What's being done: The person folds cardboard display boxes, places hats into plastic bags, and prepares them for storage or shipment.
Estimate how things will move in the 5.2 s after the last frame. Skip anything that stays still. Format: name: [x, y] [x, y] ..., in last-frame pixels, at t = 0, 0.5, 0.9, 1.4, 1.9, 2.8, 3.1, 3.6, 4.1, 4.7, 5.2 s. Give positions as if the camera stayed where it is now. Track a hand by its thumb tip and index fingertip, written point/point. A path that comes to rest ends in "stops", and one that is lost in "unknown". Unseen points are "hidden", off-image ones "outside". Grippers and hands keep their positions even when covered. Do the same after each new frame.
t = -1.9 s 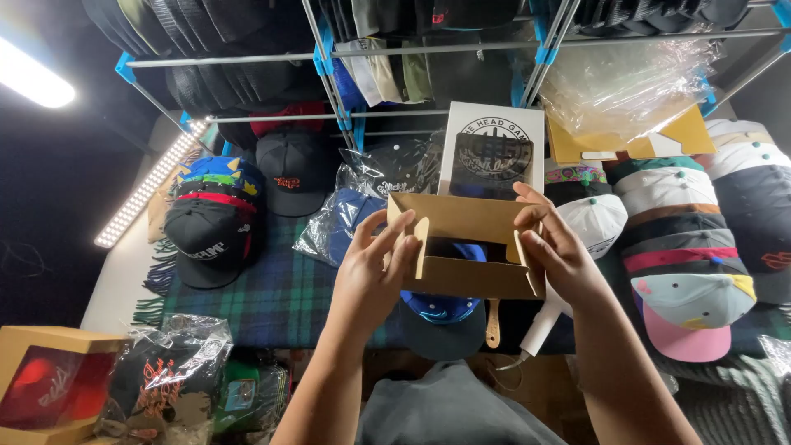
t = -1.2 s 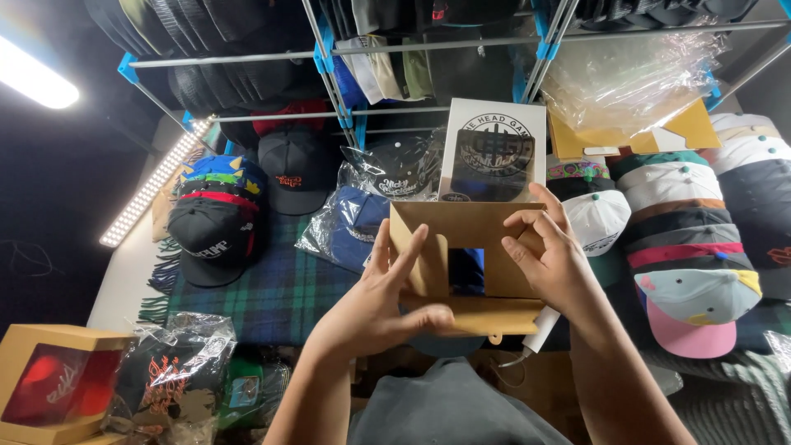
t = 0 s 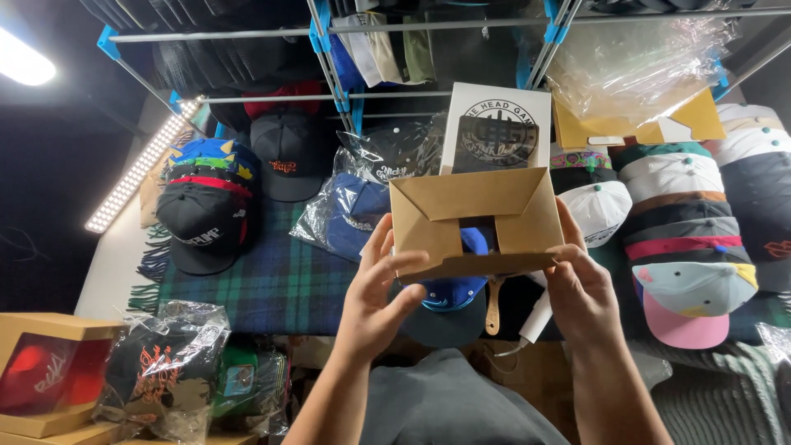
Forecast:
brown cardboard window box: [476, 226] [467, 243] [464, 237] [460, 235] [455, 239] [468, 232] [517, 175] [565, 313] [572, 421] outside outside
left hand: [425, 291]/[424, 257] [420, 271]/[406, 306] [420, 265]/[405, 291] [423, 259]/[412, 265] [410, 263]/[401, 277] [419, 263]/[368, 216] [387, 280]/[386, 266] [460, 280]/[486, 259] [558, 382]/[581, 353] outside outside
right hand: [554, 262]/[540, 270] [529, 265]/[549, 302] [525, 253]/[540, 276] [510, 249]/[515, 242] [503, 259]/[510, 241] [525, 257]/[551, 217] [667, 314]/[620, 260] [696, 307]/[652, 267] outside/[662, 428] outside outside

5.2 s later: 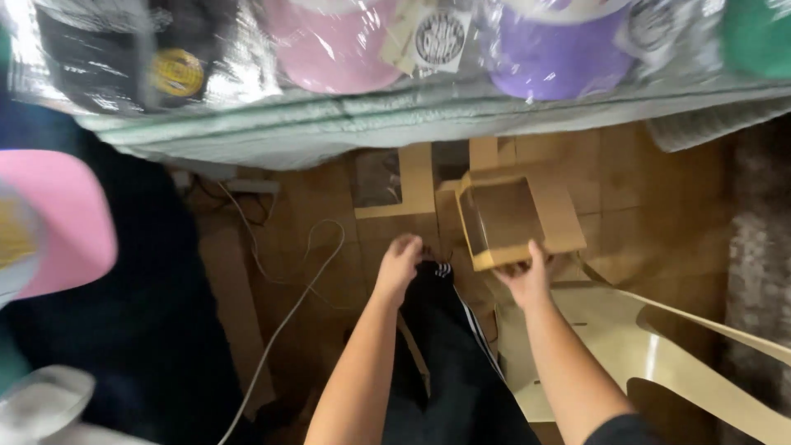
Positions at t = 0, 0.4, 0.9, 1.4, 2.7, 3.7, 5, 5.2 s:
brown cardboard window box: [517, 219] [453, 180] [453, 180] [453, 180] hidden hidden hidden hidden
left hand: [420, 238]/[412, 238] [404, 207]/[384, 211] [404, 266]/[401, 264] outside outside outside outside outside
right hand: [532, 237]/[538, 248] [479, 204]/[487, 208] [459, 256]/[461, 249] [363, 336]/[363, 325] outside outside outside outside

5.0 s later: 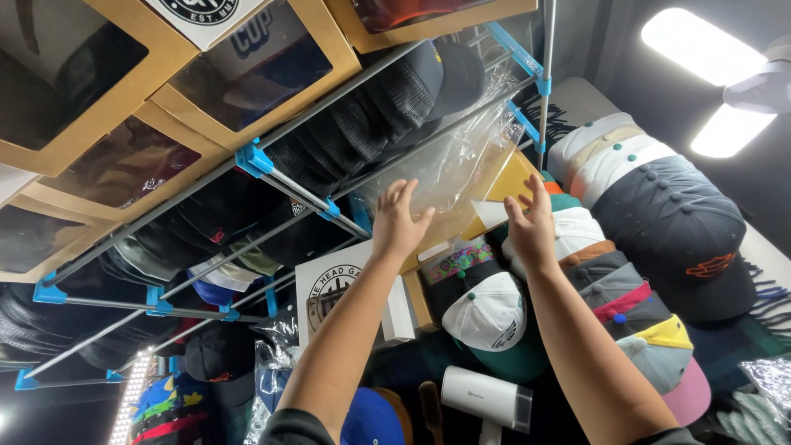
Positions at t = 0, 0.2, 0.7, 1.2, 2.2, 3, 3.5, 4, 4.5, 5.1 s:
gold window box with white interior: [492, 198] [492, 198] [492, 198] [492, 198] [492, 198] [492, 198] [463, 203] [487, 224] [598, 298] [597, 319]
stack of clear plastic bags: [439, 167] [442, 166] [451, 174] [448, 177] [455, 184] [435, 163] [444, 148] [456, 139] [440, 154] [450, 154]
flat brown cardboard box blank: hidden hidden hidden hidden hidden hidden hidden [537, 263] [504, 304] [576, 228]
left hand: [430, 210]/[414, 182] [451, 215]/[424, 161] [429, 184]/[445, 161] [492, 252]/[477, 191] [411, 168]/[391, 158] [460, 187]/[474, 163] [423, 177]/[438, 151] [419, 174]/[436, 147] [429, 171]/[444, 150] [429, 174]/[439, 151]
right hand: [508, 199]/[535, 174] [479, 208]/[506, 180] [474, 228]/[470, 209] [521, 180]/[484, 191] [499, 151]/[517, 163] [463, 152]/[484, 135] [509, 207]/[526, 170] [559, 224]/[576, 199] [726, 339]/[714, 302] [766, 360]/[719, 346]

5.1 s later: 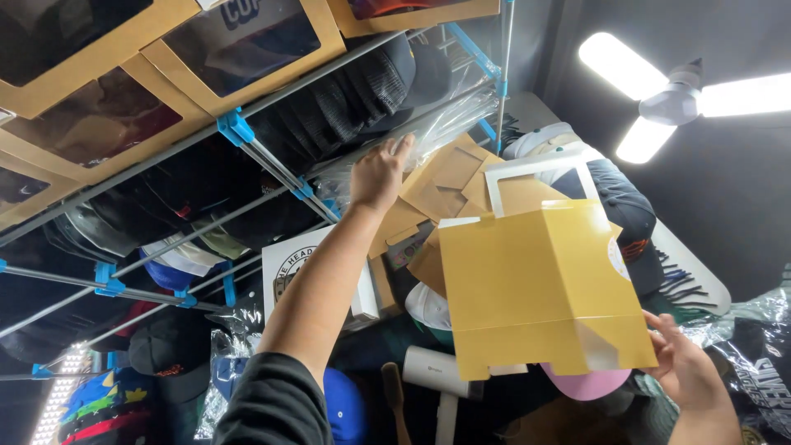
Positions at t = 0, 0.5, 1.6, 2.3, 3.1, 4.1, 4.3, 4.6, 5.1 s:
gold window box with white interior: [541, 284] [520, 282] [613, 208] [533, 218] [451, 313] outside outside outside outside
stack of clear plastic bags: [420, 136] [426, 139] [429, 127] [412, 165] [413, 159] stops
flat brown cardboard box blank: [519, 204] [519, 204] [498, 245] [464, 206] [465, 172] stops
left hand: [400, 156]/[409, 133] [394, 152]/[409, 131] [380, 157]/[405, 129] [415, 212]/[428, 185] [374, 233]/[385, 245] outside outside outside outside
right hand: [668, 317]/[635, 311] [593, 289]/[588, 294] [611, 272]/[579, 257] [483, 257]/[463, 227] [547, 340]/[557, 303] outside/[336, 418] outside/[355, 431] outside outside

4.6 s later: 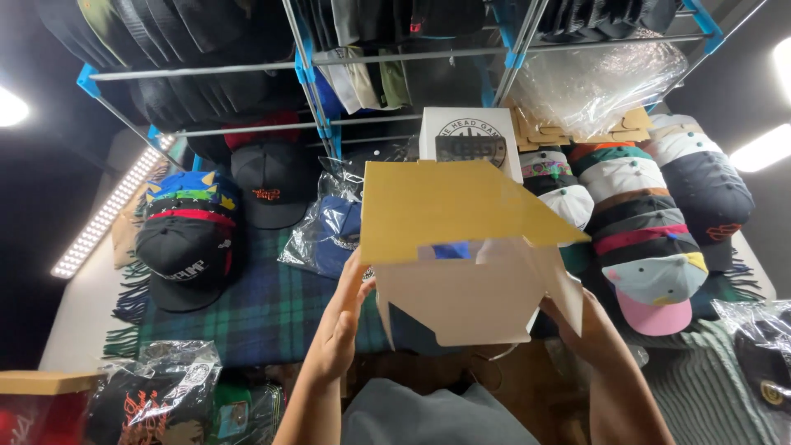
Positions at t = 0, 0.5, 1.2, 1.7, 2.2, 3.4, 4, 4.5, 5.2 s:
gold window box with white interior: [467, 250] [497, 253] [468, 239] [446, 241] [465, 236] [454, 251] [455, 262] [457, 266] [463, 266]
left hand: [351, 313]/[369, 246] [435, 340]/[396, 248] [387, 275]/[357, 228] [359, 238]/[355, 208] [387, 258]/[386, 230] [417, 281]/[375, 226] [425, 313]/[391, 230] [406, 277]/[396, 237] [419, 268]/[401, 228]
right hand: [540, 300]/[527, 273] [540, 307]/[571, 237] [559, 263]/[539, 224] [548, 265]/[508, 220] [534, 238]/[529, 199] [503, 252]/[509, 252] [492, 260]/[459, 252] [483, 269]/[465, 251] [499, 289]/[489, 265]

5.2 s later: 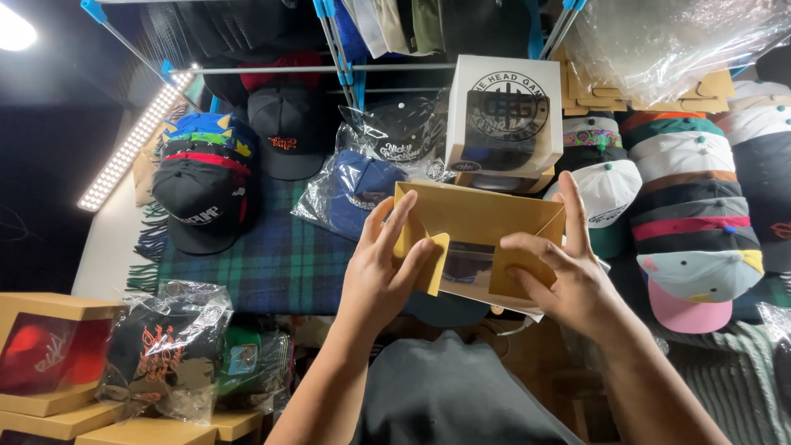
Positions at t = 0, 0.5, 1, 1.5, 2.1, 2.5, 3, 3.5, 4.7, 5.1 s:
gold window box with white interior: [477, 245] [474, 248] [478, 239] [477, 223] [474, 224] [475, 219] [483, 193] [496, 244] [493, 209] [496, 211]
left hand: [427, 243]/[412, 196] [431, 262]/[374, 190] [413, 268]/[376, 201] [429, 287]/[416, 309] [432, 264]/[406, 300] [430, 257]/[408, 284] [379, 307]/[363, 255] [386, 309]/[399, 253] [406, 236]/[402, 190] [407, 240]/[390, 188]
right hand: [516, 273]/[507, 246] [516, 266]/[516, 243] [531, 275]/[585, 207] [543, 281]/[549, 306] [531, 269]/[564, 300] [529, 263]/[566, 225] [588, 288]/[594, 275] [603, 256]/[580, 206] [624, 205]/[611, 169] [584, 225]/[594, 200]

